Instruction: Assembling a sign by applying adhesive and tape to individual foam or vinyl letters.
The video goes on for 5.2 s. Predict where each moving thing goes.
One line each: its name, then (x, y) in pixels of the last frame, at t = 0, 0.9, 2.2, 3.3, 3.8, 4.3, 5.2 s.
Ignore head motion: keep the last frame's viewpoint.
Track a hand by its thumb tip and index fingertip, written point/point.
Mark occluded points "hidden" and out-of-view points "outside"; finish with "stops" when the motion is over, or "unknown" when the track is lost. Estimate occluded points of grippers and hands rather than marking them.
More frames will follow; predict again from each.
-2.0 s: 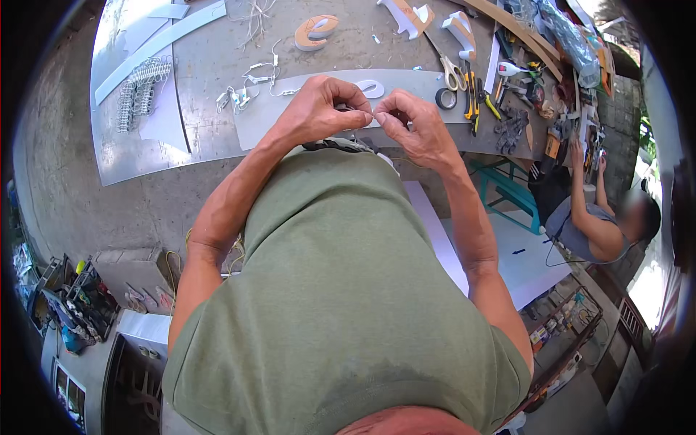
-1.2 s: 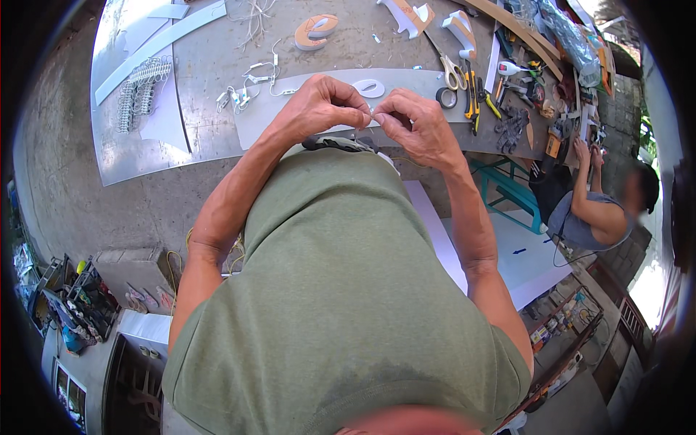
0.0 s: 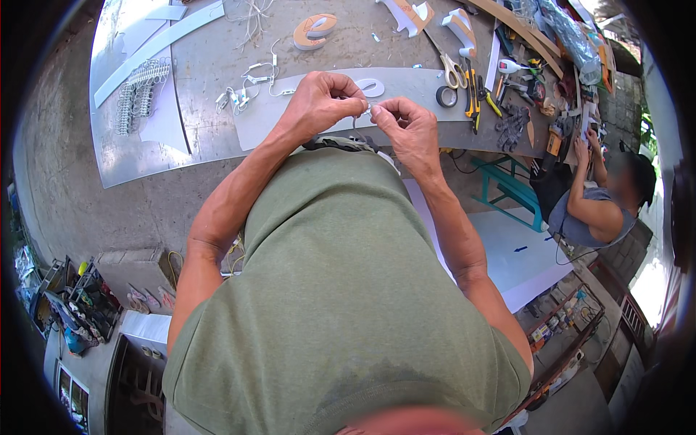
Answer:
left hand: (360, 106)/(360, 106) (366, 114)/(366, 113) stops
right hand: (374, 108)/(374, 111) (381, 119)/(379, 107) (383, 123)/(381, 107) (384, 122)/(389, 102) (379, 122)/(383, 117) (381, 123)/(386, 103) (378, 124)/(388, 105)

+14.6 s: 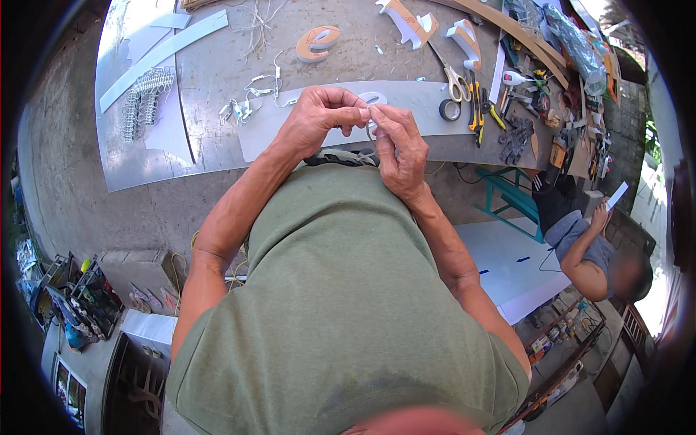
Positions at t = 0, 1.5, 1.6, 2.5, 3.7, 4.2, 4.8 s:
short white LED module string with thin wires: (370, 120) (369, 122) (369, 123) (372, 136) (367, 122) (371, 116) (373, 116)
left hand: (364, 116)/(367, 114) (364, 120)/(370, 111) (364, 121)/(370, 112) (367, 137)/(366, 134) (366, 111)/(369, 115) (369, 117)/(372, 116) (382, 116)/(383, 101)
right hand: (381, 129)/(373, 112) (379, 122)/(379, 122) (379, 123)/(379, 123) (379, 134)/(379, 133) (378, 126)/(384, 118) (391, 116)/(388, 113) (386, 121)/(386, 118)

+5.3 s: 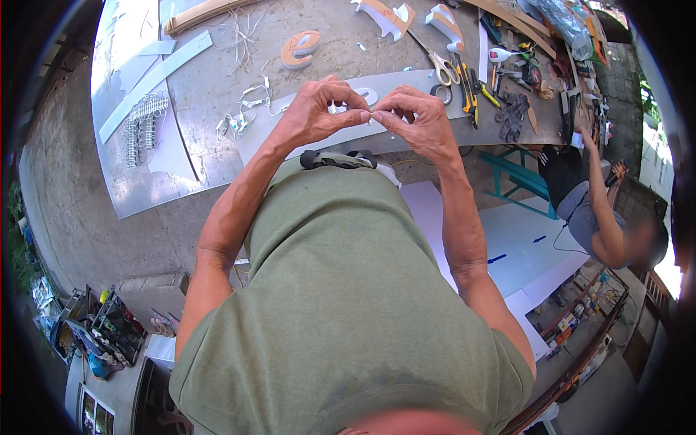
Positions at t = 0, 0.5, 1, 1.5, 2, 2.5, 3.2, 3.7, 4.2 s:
short white LED module string with thin wires: (363, 113) (355, 120) (363, 125) (364, 121) (362, 120) (365, 120) (386, 114) (387, 118) (385, 122)
left hand: (369, 121)/(365, 112) (356, 124)/(356, 122) (365, 129)/(361, 124) (366, 119)/(363, 120) (364, 120)/(361, 122) (367, 121)/(364, 120) (387, 119)/(384, 112) (385, 120)/(385, 120) (379, 123)/(383, 122)
right hand: (377, 116)/(378, 112) (384, 119)/(381, 105) (377, 126)/(377, 117) (379, 130)/(378, 119) (378, 132)/(378, 123) (383, 128)/(381, 120) (394, 115)/(397, 109) (395, 118)/(395, 113) (392, 120)/(394, 116)

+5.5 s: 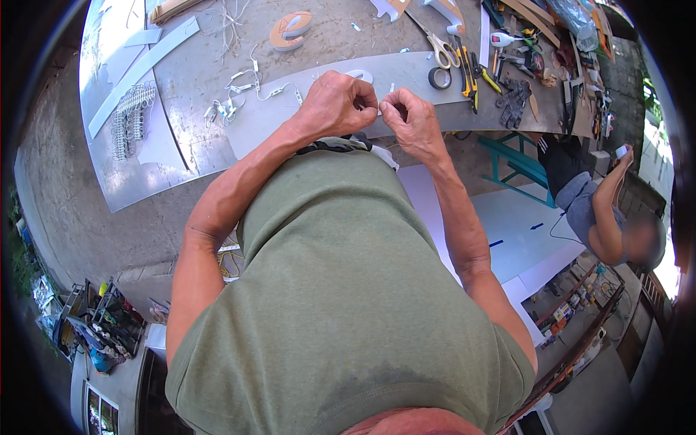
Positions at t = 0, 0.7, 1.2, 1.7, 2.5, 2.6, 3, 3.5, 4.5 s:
short white LED module string with thin wires: (375, 109) (371, 104) (362, 109) (366, 113) (370, 111) (369, 110) (360, 107) (367, 114) (365, 115)
right hand: (381, 106)/(385, 108) (382, 103)/(383, 102) (387, 105)/(389, 93) (385, 115)/(383, 104) (385, 110)/(386, 110) (385, 110)/(385, 113) (385, 118)/(382, 101) (379, 122)/(382, 114) (378, 126)/(381, 119)

